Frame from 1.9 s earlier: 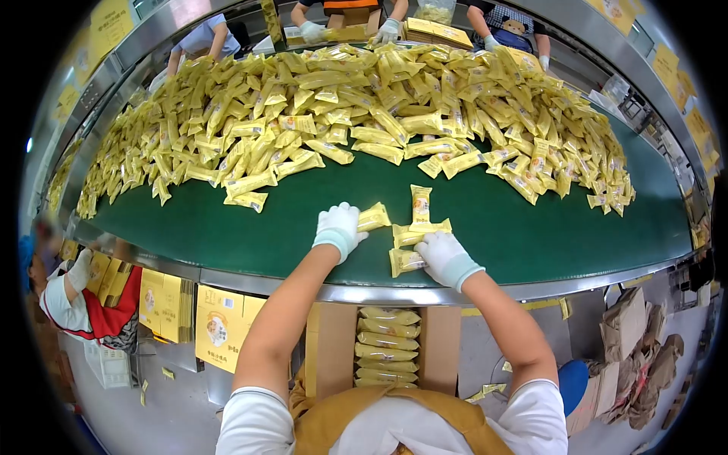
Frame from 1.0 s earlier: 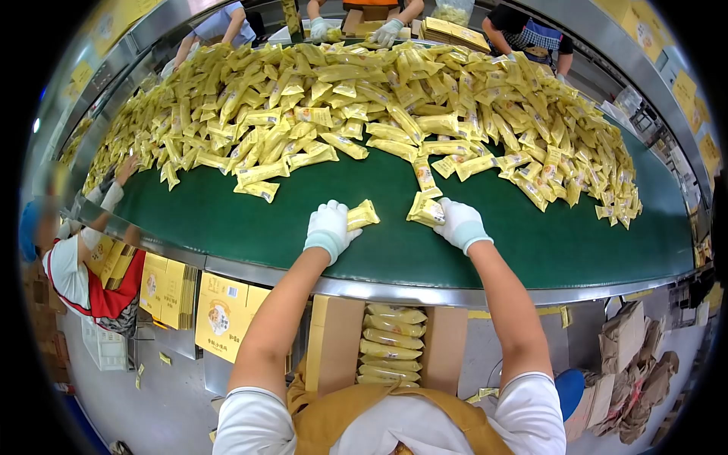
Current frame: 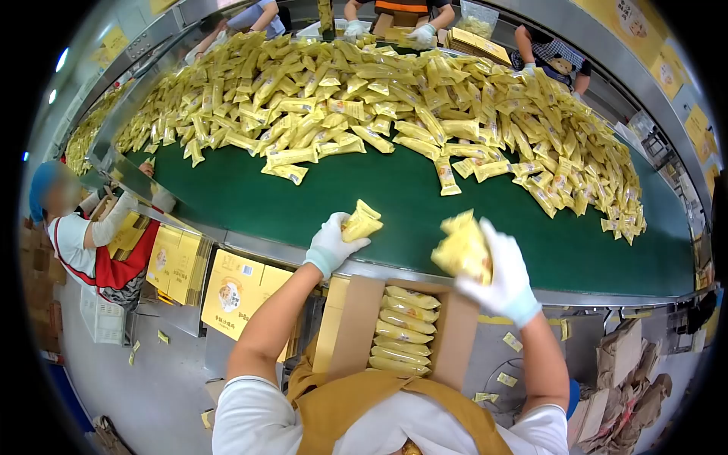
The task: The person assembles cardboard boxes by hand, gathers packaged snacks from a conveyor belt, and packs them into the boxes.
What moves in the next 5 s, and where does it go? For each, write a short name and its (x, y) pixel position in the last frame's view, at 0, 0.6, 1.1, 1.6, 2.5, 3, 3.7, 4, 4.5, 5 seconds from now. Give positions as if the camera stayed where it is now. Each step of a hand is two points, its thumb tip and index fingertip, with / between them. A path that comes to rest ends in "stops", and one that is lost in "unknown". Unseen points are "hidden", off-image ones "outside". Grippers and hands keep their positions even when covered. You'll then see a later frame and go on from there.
yellow cardboard box: (404, 330) (404, 330) (406, 327) (423, 320) hidden hidden hidden hidden hidden hidden
bunch of yellow snack packets: (361, 223) (417, 316) (411, 308) (463, 302) hidden hidden hidden hidden hidden hidden
bunch of yellow snack packets: (464, 250) (387, 367) (417, 360) (418, 348) hidden hidden hidden hidden hidden hidden
heap of yellow snack packets: hidden hidden hidden hidden (443, 124) (443, 124) (438, 151) (435, 173) (416, 199) (416, 199)
left hand: (367, 243)/(343, 216) (415, 343)/(427, 307) (425, 379)/(428, 320) (346, 315)/(348, 295) outside (415, 101)/(408, 95) (430, 124)/(425, 103) (422, 153)/(428, 134) (370, 239)/(364, 237) (348, 287)/(324, 273)
right hand: (459, 282)/(486, 221) (400, 367)/(391, 347) (432, 298)/(444, 281) (497, 310)/(501, 303) unknown

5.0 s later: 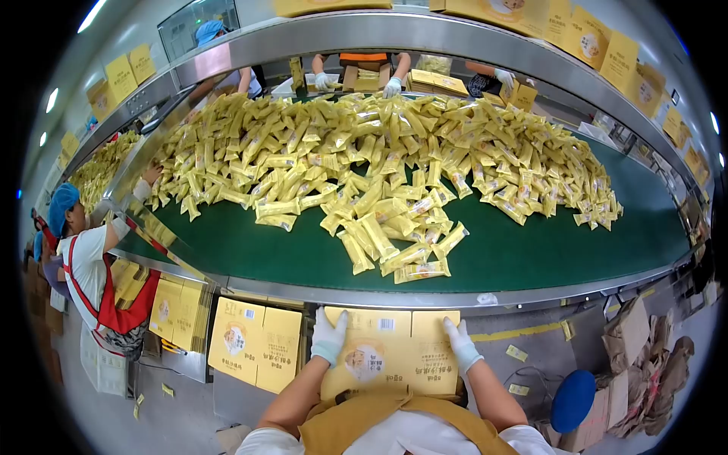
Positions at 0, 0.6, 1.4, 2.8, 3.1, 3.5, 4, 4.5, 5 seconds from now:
yellow cardboard box: (390, 353) (444, 347) (392, 354) (416, 347) (400, 351) (392, 348) stops
left hand: (344, 314)/(321, 306) (374, 398)/(402, 395) (393, 384)/(375, 376) (374, 340)/(379, 342) (377, 341)/(368, 324) (358, 349)/(344, 322) (387, 243)/(385, 219) (346, 251)/(345, 229) (328, 251)/(319, 242)
right hand: (445, 319)/(458, 321) (512, 320)/(508, 306) (416, 359)/(432, 344) (447, 342)/(464, 296) (419, 349)/(438, 307) (431, 347)/(438, 326) (397, 256)/(407, 231) (432, 268)/(447, 246) (435, 280)/(435, 263)

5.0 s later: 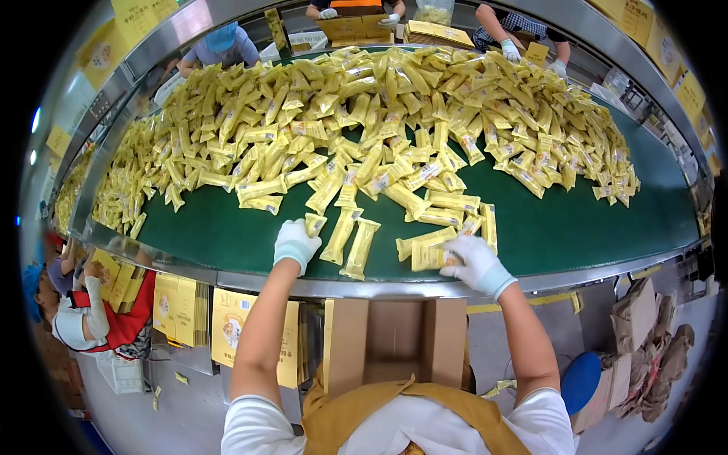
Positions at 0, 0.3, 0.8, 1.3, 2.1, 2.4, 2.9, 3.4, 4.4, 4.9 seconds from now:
bunch of yellow snack packets: (336, 237) (352, 234) (376, 231) (364, 241) (357, 197) (355, 211) (357, 240) (346, 290) (404, 329) (398, 316)
bunch of yellow snack packets: (432, 251) (419, 242) (455, 244) (442, 258) (421, 249) (447, 249) (446, 245) (402, 352) (383, 374) (395, 359)
left hand: (319, 237)/(308, 226) (350, 234)/(333, 227) (368, 247)/(361, 230) (374, 262)/(358, 216) (379, 175)/(362, 181) (370, 234)/(343, 202) (366, 266)/(341, 210) (339, 326)/(368, 255) (407, 340)/(416, 304) (392, 359)/(401, 336)
right hand: (444, 272)/(444, 252) (434, 253)/(427, 236) (468, 241)/(463, 229) (445, 279)/(453, 238) (428, 282)/(432, 243) (449, 283)/(456, 244) (437, 272)/(463, 219) (411, 368)/(382, 328) (385, 371)/(380, 356) (415, 366)/(405, 357)

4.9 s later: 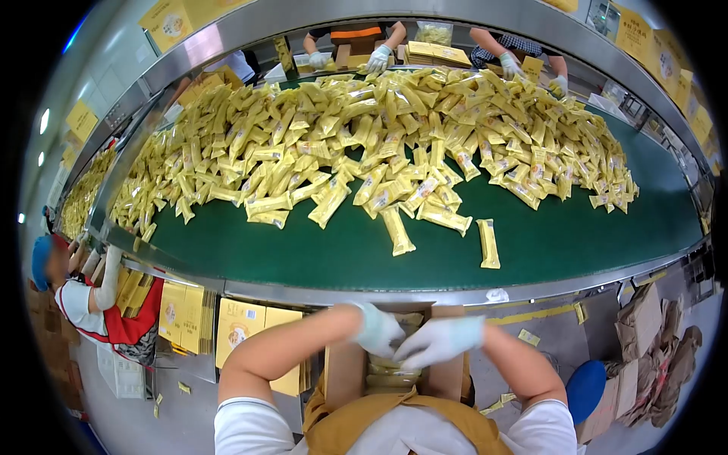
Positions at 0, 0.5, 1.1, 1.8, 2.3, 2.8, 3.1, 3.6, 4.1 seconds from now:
bunch of yellow snack packets: hidden hidden (358, 235) (373, 229) (373, 239) (374, 257) (372, 238) (373, 222) (321, 240)
bunch of yellow snack packets: hidden hidden (485, 234) (446, 218) (433, 242) (433, 262) (435, 218) (439, 259) (443, 259)
left hand: (388, 361)/(398, 341) (406, 214)/(396, 181) (360, 242)/(345, 220) (364, 240)/(363, 222) (363, 252)/(360, 235) (378, 282)/(366, 231) (376, 264)/(359, 224) (376, 247)/(359, 208) (333, 245)/(319, 223)
right hand: (409, 366)/(400, 359) (423, 200)/(436, 184) (473, 249)/(490, 229) (440, 226)/(463, 219) (441, 258)/(448, 245) (434, 287)/(451, 244) (425, 237)/(444, 212) (444, 284)/(444, 244) (440, 302)/(447, 231)

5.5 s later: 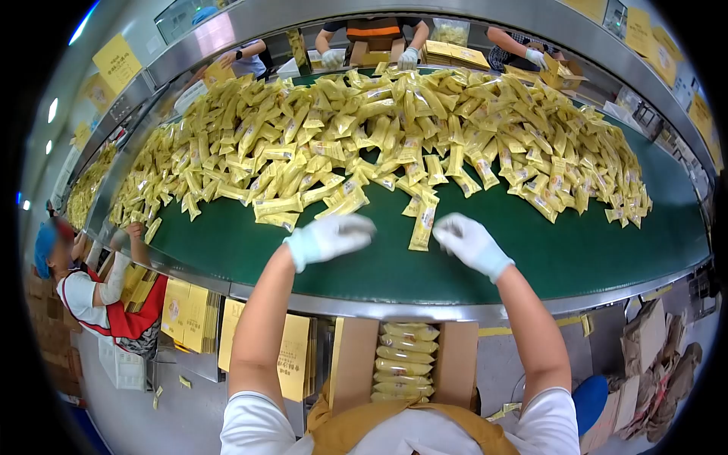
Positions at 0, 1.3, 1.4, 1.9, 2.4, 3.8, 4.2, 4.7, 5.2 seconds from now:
yellow cardboard box: (405, 363) (405, 363) (405, 363) (405, 363) (405, 363) (405, 363) (405, 363) (405, 361) (433, 338)
bunch of yellow snack packets: hidden (372, 250) (379, 244) (374, 246) (374, 251) (386, 316) (413, 352) (408, 345) (465, 324)
bunch of yellow snack packets: hidden (466, 252) (448, 250) (424, 224) (437, 236) (389, 391) (396, 406) (409, 397) (420, 369)
left hand: (366, 244)/(372, 230) (372, 265)/(368, 239) (377, 259)/(375, 235) (373, 260)/(363, 240) (375, 265)/(365, 244) (388, 348)/(380, 294) (408, 371)/(422, 337) (428, 403)/(425, 349) (356, 359)/(351, 333)
right hand: (436, 234)/(439, 234) (478, 273)/(486, 246) (455, 271)/(456, 248) (434, 237)/(439, 218) (447, 244)/(447, 236) (401, 414)/(395, 374) (403, 420)/(402, 392) (422, 321)/(436, 310) (499, 327)/(502, 319)

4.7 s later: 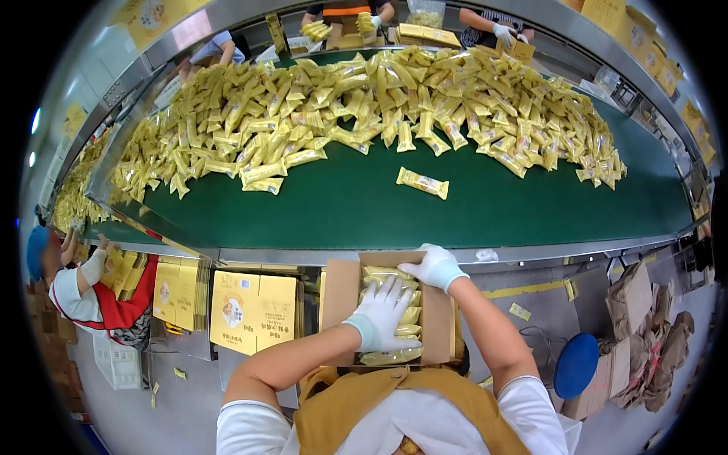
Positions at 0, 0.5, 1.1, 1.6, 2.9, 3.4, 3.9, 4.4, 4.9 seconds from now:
yellow cardboard box: (390, 311) (414, 279) outside hidden hidden hidden hidden hidden hidden
yellow cardboard box: hidden (383, 316) (383, 316) (383, 316) (383, 316) (383, 316) (383, 316) (388, 314) (424, 317)
bunch of yellow snack packets: (390, 284) (441, 257) hidden hidden hidden hidden hidden hidden hidden
bunch of yellow snack packets: (396, 338) (403, 305) hidden hidden hidden hidden hidden hidden hidden
heap of yellow snack packets: hidden hidden hidden (400, 81) (385, 151) (384, 170) (382, 184) stops
left hand: (415, 343)/(406, 288) (341, 303)/(336, 279) (304, 45)/(289, 22) outside (359, 110)/(352, 118) (375, 140)/(367, 144) (335, 173)/(319, 184) (343, 283)/(319, 279) (345, 357)/(377, 347)
right hand: (402, 265)/(415, 256) (473, 256)/(475, 249) (525, 10)/outside outside (445, 119)/(452, 116) (423, 140)/(425, 142) (457, 188)/(460, 191) (435, 280)/(454, 277) (515, 276)/(518, 257)

